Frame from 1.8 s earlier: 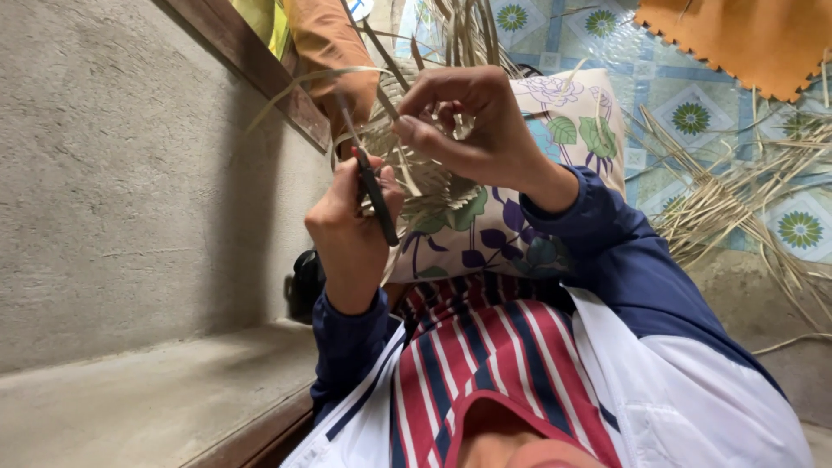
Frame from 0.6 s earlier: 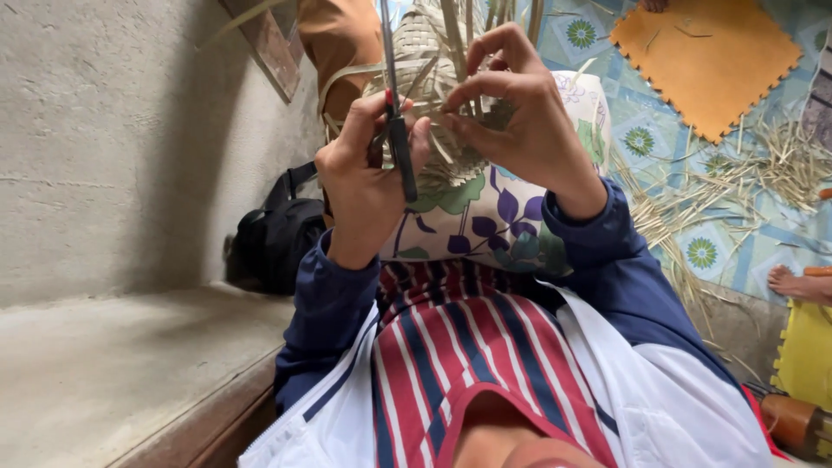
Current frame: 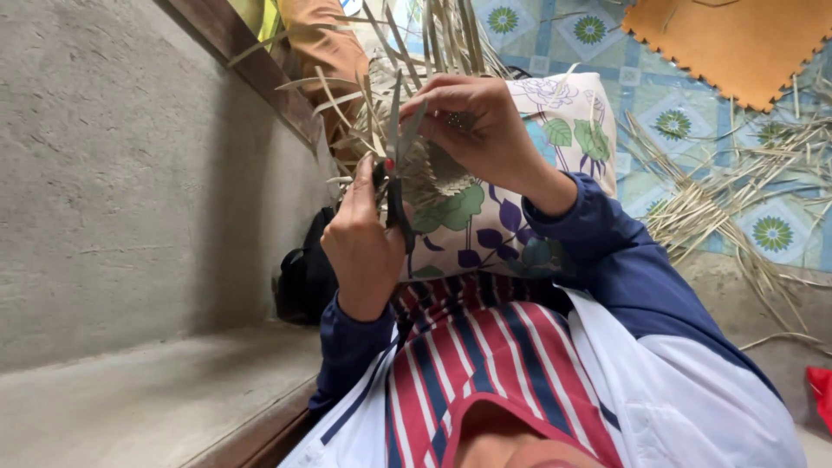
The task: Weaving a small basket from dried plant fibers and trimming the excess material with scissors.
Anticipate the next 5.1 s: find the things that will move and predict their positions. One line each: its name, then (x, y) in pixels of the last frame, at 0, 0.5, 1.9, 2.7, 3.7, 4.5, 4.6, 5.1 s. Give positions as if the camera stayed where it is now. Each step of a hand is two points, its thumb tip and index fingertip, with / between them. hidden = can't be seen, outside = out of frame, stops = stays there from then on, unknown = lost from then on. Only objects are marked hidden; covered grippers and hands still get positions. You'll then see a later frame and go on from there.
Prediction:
black-handled scissors: (391, 169) (392, 159) (379, 173) (408, 191) (386, 180) (363, 195) stops
woven fiber basket: (413, 146) (413, 146) (407, 116) (417, 115) (409, 126) (394, 135) stops
left hand: (399, 204)/(363, 154) (401, 194)/(378, 149) (396, 212)/(360, 158) (428, 224)/(399, 198) (409, 208)/(387, 196) (393, 217)/(387, 214) (393, 215)/(384, 208) (398, 223)/(374, 192)
right hand: (415, 125)/(400, 120) (408, 125)/(406, 121) (400, 100)/(399, 101) (400, 102)/(398, 101) (386, 130)/(388, 133) (376, 141)/(385, 135) stops

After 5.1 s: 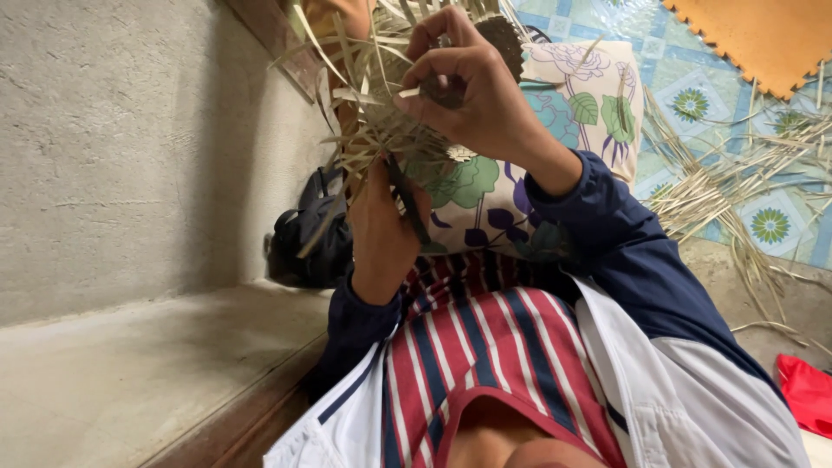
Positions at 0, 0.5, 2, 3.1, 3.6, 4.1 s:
black-handled scissors: (389, 159) (387, 147) (402, 156) (361, 181) (394, 165) (427, 151)
woven fiber basket: (426, 88) (423, 92) (430, 87) (418, 59) (443, 28) (471, 16)
left hand: (417, 192)/(394, 155) (420, 176)/(399, 152) (432, 180)/(419, 172) (405, 191)/(393, 167) (427, 181)/(421, 161) (459, 177)/(446, 160)
right hand: (401, 101)/(410, 98) (399, 107)/(407, 105) (393, 93)/(412, 83) (442, 108)/(434, 105) (502, 14)/(481, 11) (523, 11)/(515, 15)

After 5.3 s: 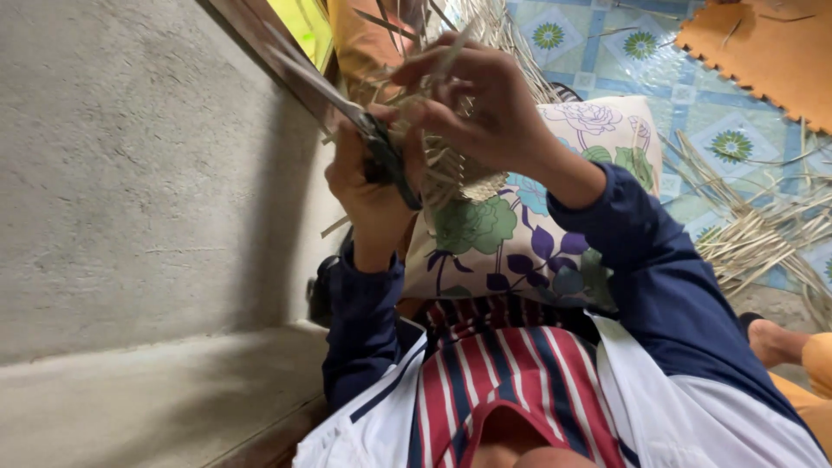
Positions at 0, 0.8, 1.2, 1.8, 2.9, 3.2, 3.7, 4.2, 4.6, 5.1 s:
black-handled scissors: (359, 120) (324, 143) (348, 132) (318, 120) (403, 187) (393, 163) (394, 158) (355, 160) (369, 169) (364, 159)
woven fiber basket: (435, 137) (435, 137) (435, 137) (435, 137) (435, 137) (435, 137) (435, 137) (435, 137) (435, 137) (412, 152)
left hand: (418, 133)/(390, 120) (367, 156)/(332, 118) (385, 160)/(375, 142) (389, 132)/(351, 113) (418, 206)/(387, 164) (410, 191)/(376, 149) (406, 188)/(382, 153) (396, 174)/(387, 154) (402, 189)/(386, 161) (400, 185)/(373, 158)
right hand: (410, 107)/(403, 86) (364, 80)/(355, 59) (351, 90)/(344, 83) (354, 90)/(340, 81) (402, 101)/(397, 92) (404, 124)/(397, 111) (407, 128)/(402, 121) (404, 82)/(387, 85) (374, 108)/(380, 108) (373, 140)/(378, 140)

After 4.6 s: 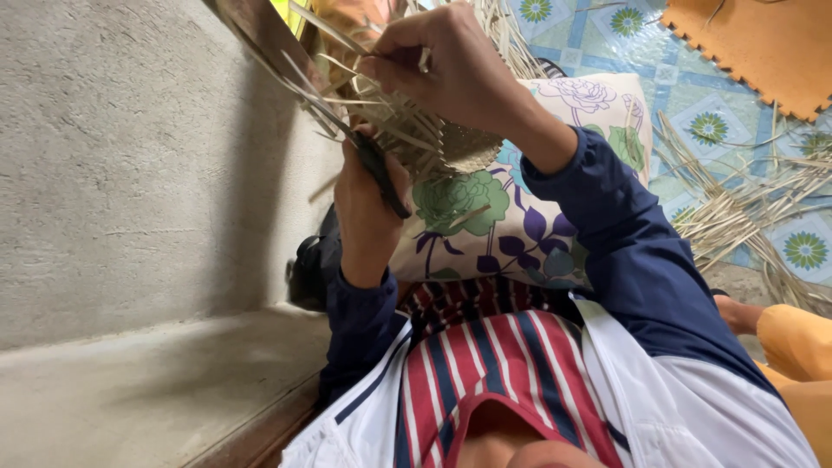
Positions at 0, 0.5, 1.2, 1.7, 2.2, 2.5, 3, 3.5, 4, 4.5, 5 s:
black-handled scissors: (358, 139) (353, 128) (363, 131) (369, 119) (344, 111) (352, 104) (353, 103) (301, 116) (315, 94) (332, 114) (364, 103)
woven fiber basket: (429, 114) (406, 123) (407, 124) (414, 118) stops
left hand: (394, 163)/(377, 131) (392, 159)/(363, 127) (397, 157)/(388, 138) (410, 155)/(408, 122) (374, 135)/(342, 104) (376, 132)/(342, 99) (373, 129)/(339, 98) (373, 124)/(346, 111) (383, 104)/(351, 100) (389, 125)/(360, 117) (400, 126)/(347, 72)
right hand: (365, 69)/(372, 70) (364, 106)/(370, 106) (365, 86)/(362, 86) (329, 19)/outside (326, 49)/(309, 35) (342, 62)/(329, 48) (349, 55)/(332, 49) (335, 47)/(329, 40) (371, 59)/(387, 37) (369, 40)/(379, 31) (363, 39)/(352, 16)

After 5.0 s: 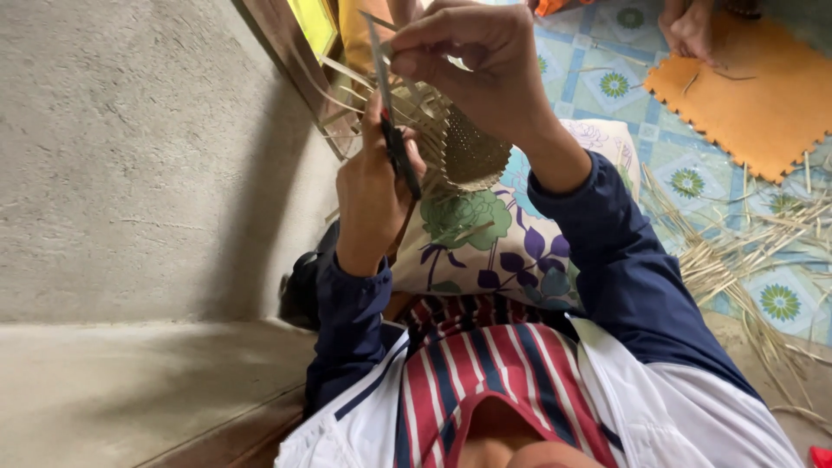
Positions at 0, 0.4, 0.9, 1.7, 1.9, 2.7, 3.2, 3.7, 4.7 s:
black-handled scissors: (389, 124) (389, 120) (385, 115) (347, 140) (353, 154) (335, 209) (345, 94) (408, 112) (363, 102)
woven fiber basket: (439, 130) (439, 130) (439, 130) (439, 130) (439, 130) (417, 111) (423, 146) (450, 149) (448, 155)
left hand: (418, 147)/(377, 95) (407, 143)/(377, 87) (395, 134)/(376, 96) (380, 170)/(367, 127) (386, 180)/(375, 143) (383, 215)/(363, 185) (392, 125)/(385, 89) (440, 150)/(445, 108) (442, 113)/(411, 84)
right hand: (400, 65)/(394, 45) (396, 71)/(390, 58) (397, 74)/(394, 58) (394, 101)/(393, 90) (401, 84)/(401, 74) (478, 93)/(487, 74) (437, 159)/(438, 155) (526, 40)/(513, 77) (458, 112)/(457, 105)

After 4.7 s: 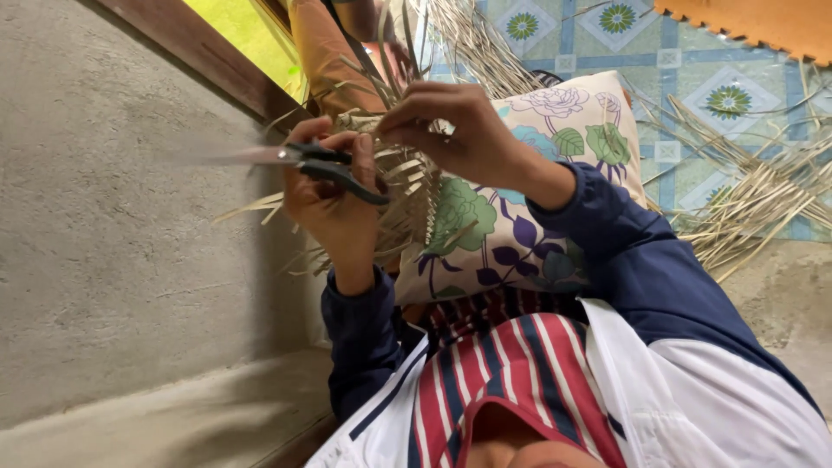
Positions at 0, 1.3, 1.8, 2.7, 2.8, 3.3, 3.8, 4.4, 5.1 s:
black-handled scissors: (289, 155) (367, 141) (254, 203) (308, 170) (310, 166) (244, 202) (297, 162) (298, 149) (200, 224)
woven fiber basket: (383, 182) (379, 186) (379, 186) (385, 183) (388, 183) (377, 176) (394, 171) (396, 165) (381, 184)
left hand: (371, 140)/(328, 124) (398, 163)/(382, 127) (309, 194)/(263, 189) (353, 179)/(308, 158) (352, 173)/(310, 153) (296, 193)/(262, 187) (322, 167)/(310, 149) (336, 160)/(311, 138) (253, 202)/(214, 202)
right hand: (389, 133)/(383, 128) (392, 98)/(390, 86) (456, 65)/(456, 49) (425, 181)/(418, 167) (430, 184)/(425, 171) (428, 127)/(440, 123) (465, 135)/(474, 64) (459, 103)/(457, 98) (425, 150)/(453, 123)

